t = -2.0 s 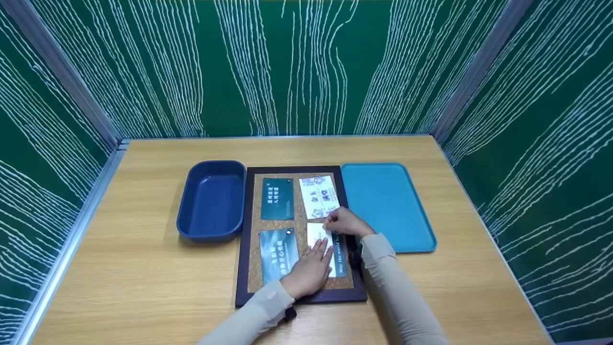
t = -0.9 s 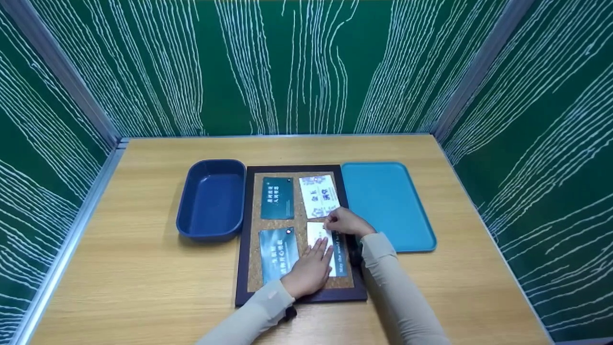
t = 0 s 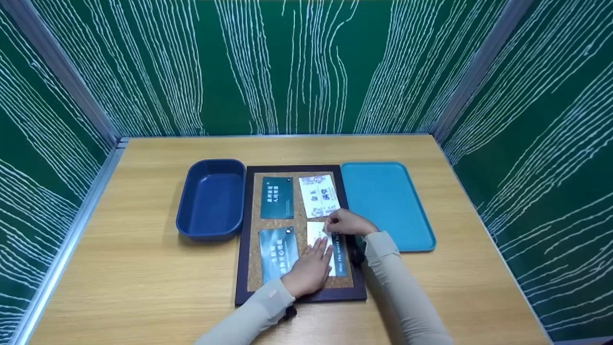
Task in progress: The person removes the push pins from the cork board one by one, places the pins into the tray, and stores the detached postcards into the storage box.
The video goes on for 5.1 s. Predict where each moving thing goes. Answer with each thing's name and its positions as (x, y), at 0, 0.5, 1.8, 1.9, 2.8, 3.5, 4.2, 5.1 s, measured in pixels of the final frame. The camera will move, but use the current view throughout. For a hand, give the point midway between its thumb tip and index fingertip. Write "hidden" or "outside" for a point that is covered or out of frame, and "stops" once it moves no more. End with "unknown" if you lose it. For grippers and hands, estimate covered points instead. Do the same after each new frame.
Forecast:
small metal push pin: (324, 227) (324, 226) (338, 211) (340, 209) (356, 198) (370, 195) (378, 199) (378, 202)
right hand: (338, 228) (338, 224) (353, 209) (354, 209) (371, 197) (384, 195) (392, 197) (393, 200)

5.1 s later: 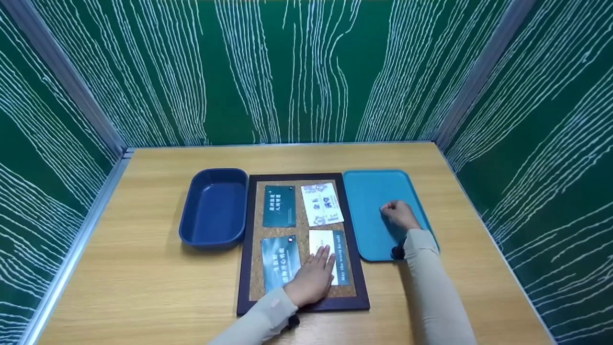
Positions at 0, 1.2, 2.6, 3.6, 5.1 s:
right hand: (395, 208) (397, 211) (399, 205) (385, 206) (358, 224)

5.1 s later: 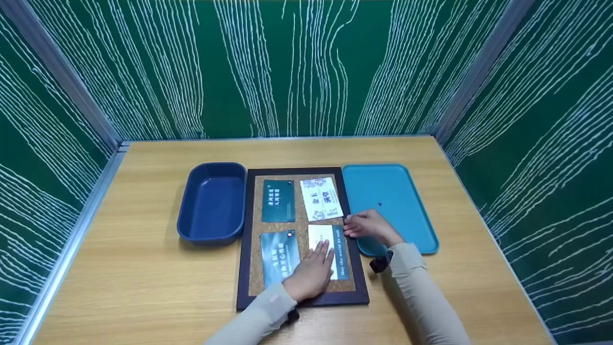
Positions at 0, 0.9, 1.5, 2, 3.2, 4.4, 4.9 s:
right hand: (358, 219) (358, 219) (358, 219) (357, 220) (353, 226) (353, 233) (353, 233)

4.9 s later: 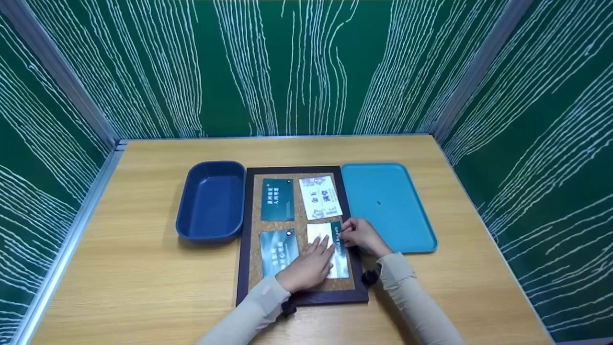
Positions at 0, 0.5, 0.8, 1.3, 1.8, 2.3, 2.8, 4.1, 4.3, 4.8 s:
left hand: (346, 251) (331, 227) (315, 212) (283, 194) (250, 188) (222, 186) (201, 189) (190, 200) stops

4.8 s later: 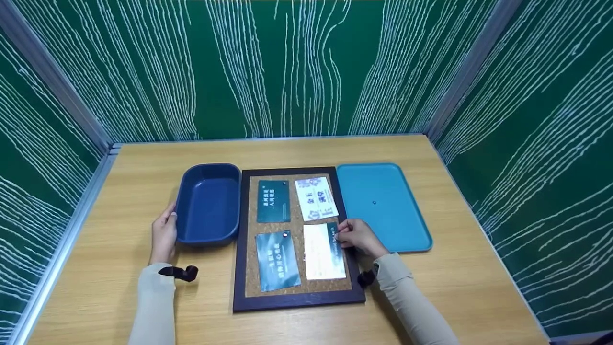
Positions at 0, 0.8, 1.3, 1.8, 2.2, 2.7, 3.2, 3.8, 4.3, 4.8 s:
white postcard with teal stripe: (324, 250) (324, 250) (323, 249) (320, 244) (313, 236) (302, 227) (292, 218) (275, 207) (257, 202) (243, 197)
right hand: (349, 232) (349, 231) (347, 228) (344, 223) (338, 216) (329, 207) (320, 199) (305, 188) (289, 184) (275, 180)

